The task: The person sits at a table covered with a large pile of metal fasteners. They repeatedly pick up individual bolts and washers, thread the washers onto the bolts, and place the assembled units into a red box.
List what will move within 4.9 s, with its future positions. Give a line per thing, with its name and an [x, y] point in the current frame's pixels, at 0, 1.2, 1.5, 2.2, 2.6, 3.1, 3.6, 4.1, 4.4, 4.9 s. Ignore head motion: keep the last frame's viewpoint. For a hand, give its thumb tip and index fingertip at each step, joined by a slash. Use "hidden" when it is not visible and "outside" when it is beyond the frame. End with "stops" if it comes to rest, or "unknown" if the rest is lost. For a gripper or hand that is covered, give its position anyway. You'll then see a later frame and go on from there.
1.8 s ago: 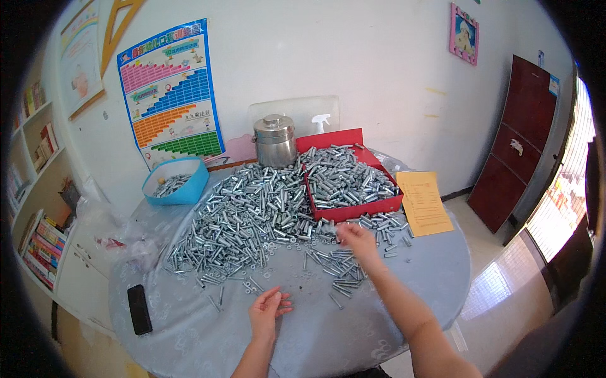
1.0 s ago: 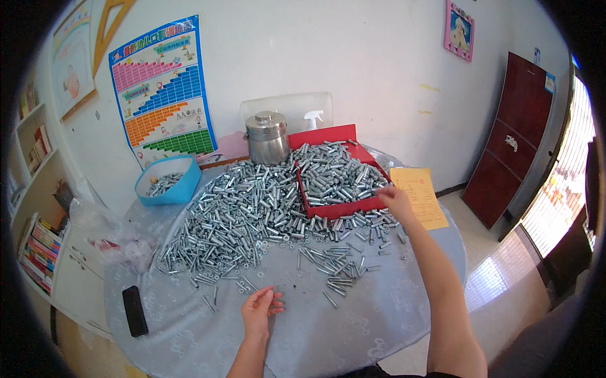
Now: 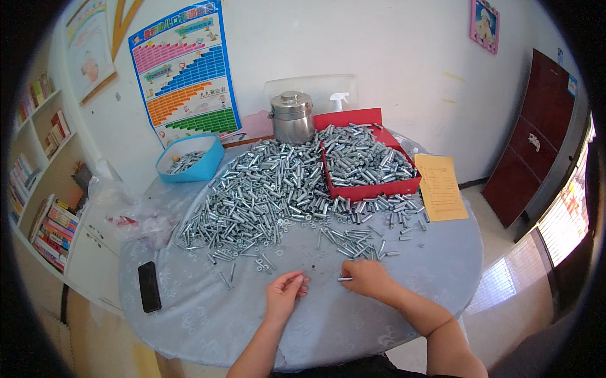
silver expansion bolt with sleeve: [345, 279] [322, 283] [310, 280] [253, 274] [275, 276] [279, 276] [286, 266] [289, 265] [292, 267] [296, 270]
small metal washer: hidden hidden hidden [285, 254] [284, 270] [280, 272] hidden hidden hidden hidden
left hand: [301, 279]/[303, 273] [315, 282]/[317, 278] [304, 278]/[309, 276] [248, 271]/[253, 271] [268, 272]/[272, 273] [274, 272]/[277, 276] [279, 270]/[283, 266] [281, 270]/[287, 267] [283, 271]/[288, 271] [287, 274]/[293, 274]
right hand: [343, 282]/[347, 272] [322, 289]/[319, 280] [318, 282]/[319, 271] [284, 255]/[287, 249] [287, 267]/[287, 263] [287, 273]/[282, 267] [295, 260]/[290, 255] [321, 257]/[321, 251] [319, 257]/[320, 253] [307, 262]/[304, 259]

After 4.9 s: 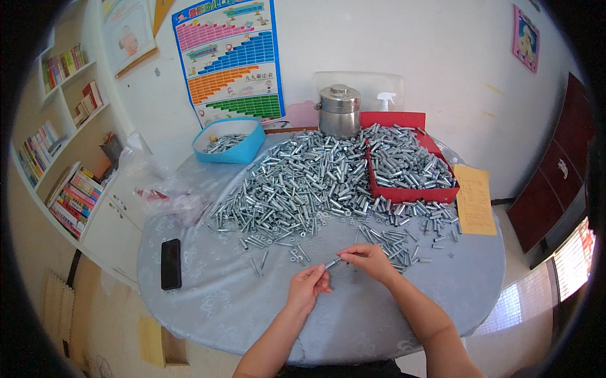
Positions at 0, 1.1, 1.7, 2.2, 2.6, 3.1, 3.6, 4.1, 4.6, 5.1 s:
silver expansion bolt with sleeve: [330, 265] [287, 249] [316, 258] [318, 262] [323, 265] [315, 259] [321, 262] [425, 174] [424, 170] hidden
small hex nut: hidden [317, 260] [329, 251] [329, 258] [332, 263] [323, 255] hidden hidden hidden hidden
left hand: [321, 267]/[326, 269] [278, 253]/[285, 254] [305, 259]/[311, 267] [308, 261]/[315, 267] [310, 261]/[319, 268] [302, 258]/[313, 265] [312, 262]/[318, 263] [306, 258]/[313, 256] [303, 257]/[309, 255] [309, 261]/[314, 258]
right hand: [343, 257]/[340, 255] [320, 263]/[319, 256] [332, 257]/[330, 247] [333, 263]/[332, 253] [335, 259]/[337, 261] [334, 254]/[329, 260] [330, 259]/[324, 257] [421, 178]/[424, 172] [420, 178]/[423, 165] [424, 266]/[425, 257]

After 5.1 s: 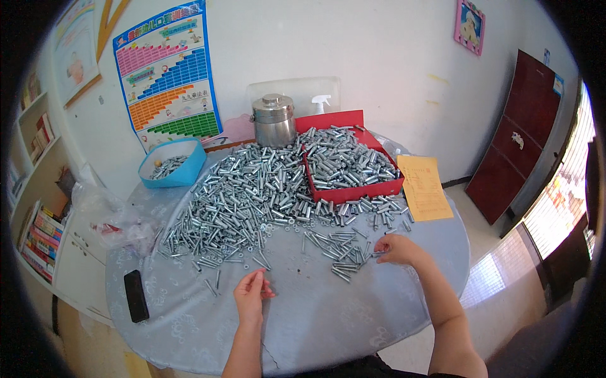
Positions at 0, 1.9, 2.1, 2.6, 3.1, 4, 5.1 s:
silver expansion bolt with sleeve: [379, 254] [305, 285] [290, 281] [238, 275] [255, 277] [246, 276] [259, 278]
small metal washer: hidden hidden hidden [263, 269] [275, 266] hidden hidden
left hand: [260, 274]/[264, 271] [297, 285]/[301, 284] [281, 279]/[288, 280] [232, 272]/[240, 274] [252, 272]/[261, 275] [239, 271]/[252, 277] [254, 272]/[266, 281]
right hand: [380, 261]/[379, 251] [308, 292]/[304, 283] [290, 289]/[289, 277] [266, 273]/[267, 268] [277, 262]/[277, 264] [273, 274]/[271, 268] [274, 265]/[272, 258]

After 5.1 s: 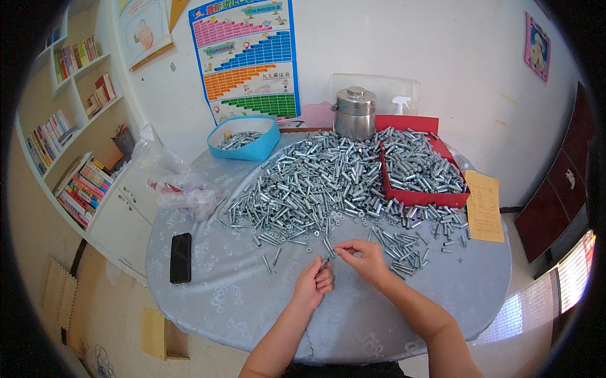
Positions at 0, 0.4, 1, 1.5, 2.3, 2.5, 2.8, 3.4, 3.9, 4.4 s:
silver expansion bolt with sleeve: [325, 263] [327, 264] [302, 257] [335, 267] [341, 272] [343, 272] [342, 273] [343, 271] [340, 269] [372, 231]
small hex nut: hidden hidden [311, 249] [342, 263] [348, 271] [350, 270] [347, 273] [349, 269] [344, 269] hidden
left hand: [316, 257]/[327, 267] [320, 257]/[328, 268] [292, 251]/[305, 258] [326, 259]/[333, 271] [335, 264]/[339, 274] [336, 264]/[339, 274] [337, 265]/[340, 274] [335, 265]/[341, 275] [332, 263]/[337, 273] [335, 267]/[330, 255]
right hand: [339, 253]/[338, 246] [336, 261]/[333, 252] [312, 252]/[314, 244] [345, 267]/[342, 258] [350, 273]/[351, 266] [351, 273]/[352, 267] [350, 273]/[352, 272] [359, 261]/[355, 269] [355, 264]/[349, 265] [386, 231]/[382, 232]

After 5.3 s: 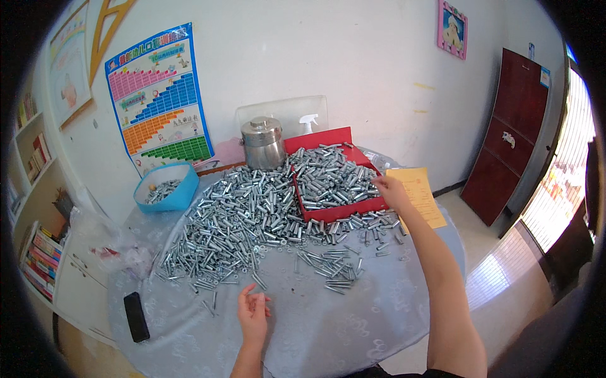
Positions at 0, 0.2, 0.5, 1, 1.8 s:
silver metal sleeve: hidden hidden [380, 246] [360, 248] [342, 265]
left hand: [263, 296]/[256, 286] [266, 297]/[263, 289] [265, 298]/[265, 292] [289, 306]/[289, 302] [325, 294]/[325, 290]
right hand: [375, 187]/[375, 181] [380, 228]/[377, 226] [386, 246]/[380, 244] [365, 252]/[366, 246] [346, 266]/[344, 257]

